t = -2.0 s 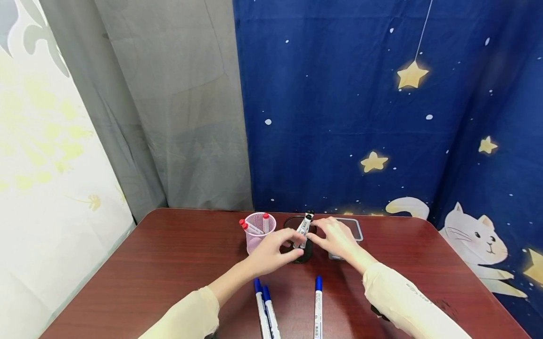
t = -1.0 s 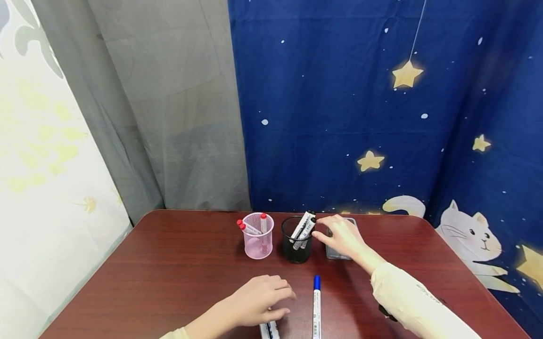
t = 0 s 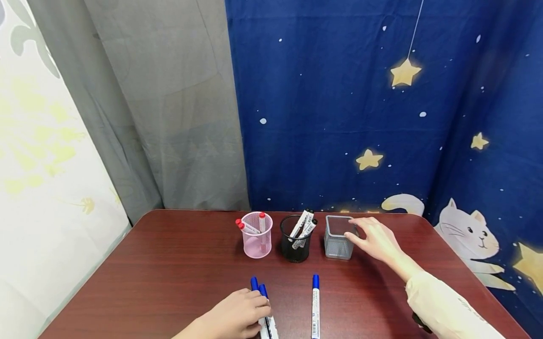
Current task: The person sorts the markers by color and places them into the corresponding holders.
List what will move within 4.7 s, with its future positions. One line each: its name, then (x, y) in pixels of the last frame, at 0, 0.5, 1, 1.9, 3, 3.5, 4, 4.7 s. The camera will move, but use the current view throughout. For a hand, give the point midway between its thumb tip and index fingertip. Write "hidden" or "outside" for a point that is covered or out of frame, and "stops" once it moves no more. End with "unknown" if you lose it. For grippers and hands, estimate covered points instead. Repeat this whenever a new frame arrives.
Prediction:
white marker with blue cap: (260, 311) (260, 311) (259, 313) (256, 315) (271, 302) (282, 293) (299, 281) (312, 261)
left hand: (261, 323) (258, 328) (256, 327) (256, 326) (272, 308) (283, 295) (300, 280) (313, 256)

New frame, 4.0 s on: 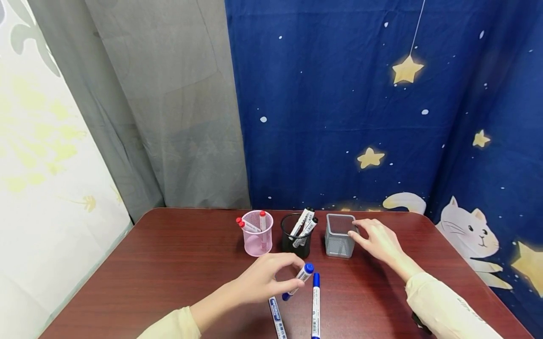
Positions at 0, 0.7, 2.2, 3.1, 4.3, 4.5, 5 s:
white marker with blue cap: (299, 282) (312, 261) (328, 227) (333, 212) (339, 210) (343, 231) (343, 231)
left hand: (300, 280) (313, 255) (328, 219) (333, 203) (338, 201) stops

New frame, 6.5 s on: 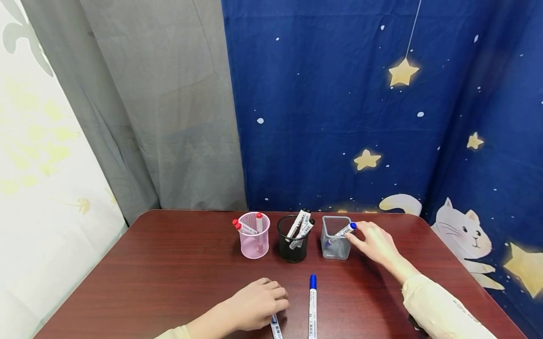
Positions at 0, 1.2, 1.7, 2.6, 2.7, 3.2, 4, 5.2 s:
white marker with blue cap: (274, 319) (274, 319) (272, 318) (296, 317) (297, 312) (306, 288) (316, 260) (337, 222)
left hand: (275, 311) (269, 319) (268, 322) (286, 317) (289, 313) (299, 293) (311, 265) (333, 225)

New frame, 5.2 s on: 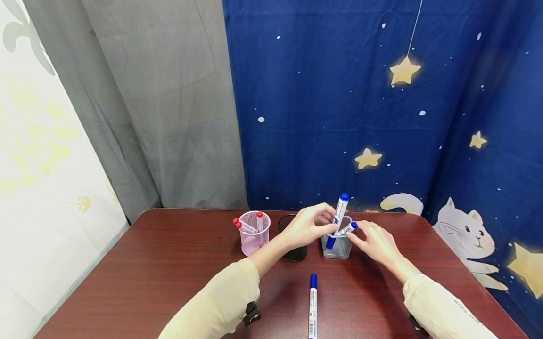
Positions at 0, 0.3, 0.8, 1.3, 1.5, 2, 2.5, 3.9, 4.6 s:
white marker with blue cap: (337, 221) (341, 215) (339, 210) (340, 207) (338, 207) (336, 233) stops
left hand: (333, 224) (337, 217) (336, 210) (336, 208) (335, 208) (337, 209) (340, 205) (325, 268) (312, 293)

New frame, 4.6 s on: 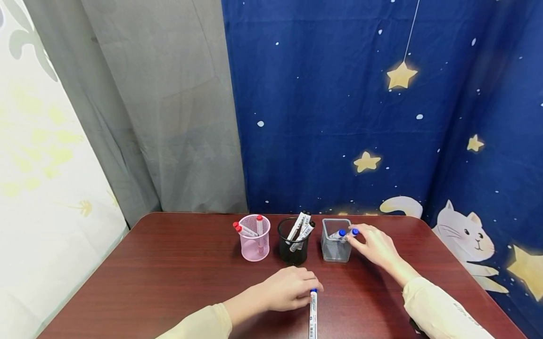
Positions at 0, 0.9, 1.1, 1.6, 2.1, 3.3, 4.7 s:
white marker with blue cap: (313, 312) (313, 312) (313, 312) (310, 312) (309, 315) (316, 320) (323, 291)
left hand: (312, 296) (308, 312) (310, 314) (305, 314) (304, 315) (305, 315) (318, 298)

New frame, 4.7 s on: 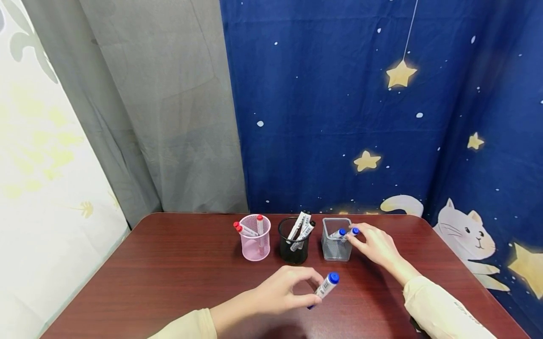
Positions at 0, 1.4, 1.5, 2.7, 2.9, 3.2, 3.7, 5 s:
white marker with blue cap: (323, 290) (321, 223) (324, 219) (332, 197) (335, 198) (339, 199) (337, 204) (341, 235)
left hand: (318, 297) (317, 228) (320, 224) (329, 199) (332, 199) (335, 201) (334, 205) (329, 214)

